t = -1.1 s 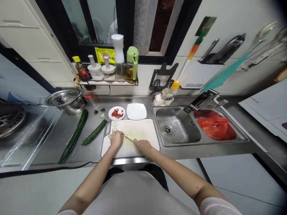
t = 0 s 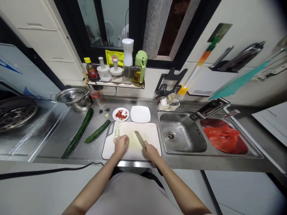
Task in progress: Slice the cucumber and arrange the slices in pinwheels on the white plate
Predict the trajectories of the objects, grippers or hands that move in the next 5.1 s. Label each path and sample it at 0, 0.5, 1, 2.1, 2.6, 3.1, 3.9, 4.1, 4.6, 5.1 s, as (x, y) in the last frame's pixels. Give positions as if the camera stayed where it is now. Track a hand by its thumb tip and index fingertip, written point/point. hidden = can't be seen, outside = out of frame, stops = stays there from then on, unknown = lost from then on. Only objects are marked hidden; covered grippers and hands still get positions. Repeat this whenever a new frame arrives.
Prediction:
kitchen knife with black handle: (141, 142) (142, 142) (142, 142) (142, 141) (141, 142) (136, 148) (134, 147) stops
thin cucumber slice: (127, 138) (115, 143) (117, 139) stops
thin cucumber slice: (118, 125) (118, 125) (118, 125) (127, 136) (128, 139) stops
left hand: (127, 139)/(128, 140) (114, 144)/(115, 143) (115, 133)/(114, 129) (126, 134)/(126, 133) (125, 135)/(126, 136) stops
right hand: (146, 149)/(144, 145) (146, 148)/(144, 145) (146, 148)/(144, 145) (146, 148)/(145, 144) (146, 149)/(144, 145) (141, 156)/(139, 152) (140, 158)/(137, 151) (139, 157)/(136, 151) stops

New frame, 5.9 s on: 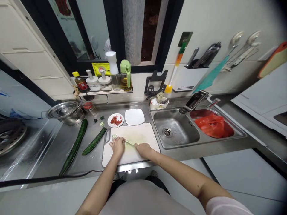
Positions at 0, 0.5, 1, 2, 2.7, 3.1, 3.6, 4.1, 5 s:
kitchen knife with black handle: (133, 145) (137, 144) (142, 144) (152, 140) stops
white square plate: (135, 116) (135, 116) (135, 116) (135, 116) (135, 116) (135, 116) (135, 116) (135, 116) (132, 140)
thin cucumber slice: (126, 142) (126, 142) (127, 140) (115, 148) stops
left hand: (123, 141)/(125, 141) (123, 141)/(125, 141) (125, 142)/(126, 142) (114, 150)/(115, 148) (122, 144)/(122, 142) (126, 133)/(125, 132) (128, 124)/(127, 125) (128, 124)/(129, 125) (123, 149)/(123, 152)
right hand: (140, 148)/(136, 147) (144, 147)/(141, 146) (146, 148)/(144, 147) (153, 140)/(153, 137) (153, 140)/(156, 139) (152, 135)/(154, 131) (146, 118)/(146, 118) (145, 119)/(146, 120) (143, 143)/(146, 145)

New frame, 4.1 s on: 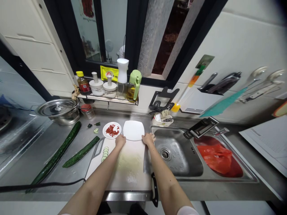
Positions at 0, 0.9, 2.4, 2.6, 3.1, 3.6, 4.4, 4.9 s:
white square plate: (134, 130) (125, 160) stops
thin cucumber slice: (103, 161) (103, 161) (103, 161) (103, 161) (103, 166) (107, 162) (121, 158) (122, 157)
left hand: (124, 137)/(125, 139) (112, 171)/(110, 173) (111, 174)/(108, 176) (103, 175)/(101, 175) (100, 172)/(98, 170) (105, 166)/(101, 167) (118, 156)/(118, 166) (123, 160)/(120, 162)
right hand: (143, 135)/(145, 136) (137, 167)/(140, 170) (135, 170)/(138, 171) (135, 169)/(137, 170) (136, 171)/(139, 164) (136, 168)/(136, 166) (124, 161)/(122, 161) (126, 162)/(123, 161)

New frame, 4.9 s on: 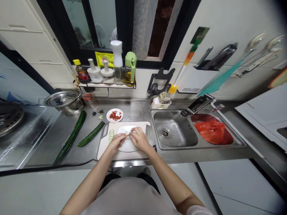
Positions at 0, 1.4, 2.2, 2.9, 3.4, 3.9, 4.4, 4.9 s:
thin cucumber slice: (127, 136) (128, 130) stops
left hand: (128, 134)/(125, 137) (128, 131)/(127, 132) (127, 129)/(126, 127) (127, 128)/(127, 128) (126, 128)/(128, 128) (127, 128)/(128, 128) (127, 128)/(127, 127) (110, 139)/(109, 138)
right hand: (130, 136)/(128, 136) (130, 132)/(129, 133) (130, 129)/(130, 128) (130, 130)/(129, 130) (130, 132)/(129, 131) (130, 132)/(129, 131) (131, 130)/(130, 131) (139, 139)/(137, 138)

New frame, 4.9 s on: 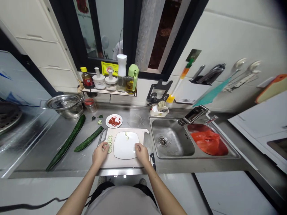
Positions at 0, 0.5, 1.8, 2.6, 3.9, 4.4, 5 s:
thin cucumber slice: (109, 150) (108, 150) (122, 144) (123, 144) (126, 135) stops
left hand: (108, 145)/(107, 144) (108, 151)/(106, 151) (121, 142)/(121, 139) (123, 142)/(122, 134) (124, 137)/(124, 135) stops
right hand: (137, 146)/(135, 145) (136, 147)/(133, 147) (124, 142)/(123, 144) (125, 142)/(124, 144) (129, 135)/(127, 135) stops

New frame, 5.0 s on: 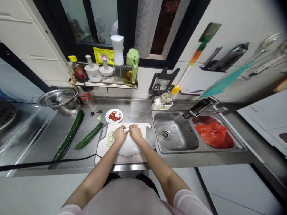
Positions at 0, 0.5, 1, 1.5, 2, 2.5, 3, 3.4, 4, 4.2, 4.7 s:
thin cucumber slice: (109, 144) (109, 144) (109, 144) (109, 144) (109, 144) (109, 144) (109, 144) (109, 144) (110, 143) (117, 140) (124, 140)
left hand: (126, 131)/(125, 129) (127, 130)/(125, 130) (127, 131)/(125, 130) (127, 131)/(126, 131) (127, 130)/(127, 130) (126, 130)/(127, 132) (111, 140)/(111, 139) (107, 146)/(104, 145) (110, 142)/(109, 142) (116, 139)/(114, 137) (125, 139)/(123, 135)
right hand: (130, 130)/(129, 129) (131, 130)/(133, 129) (131, 130)/(133, 129) (130, 133)/(132, 131) (133, 133)/(133, 134) (138, 138)/(137, 140) (142, 143)/(140, 145) (142, 145)/(140, 147) (141, 145)/(139, 147) (133, 141)/(131, 139) (127, 139)/(126, 140)

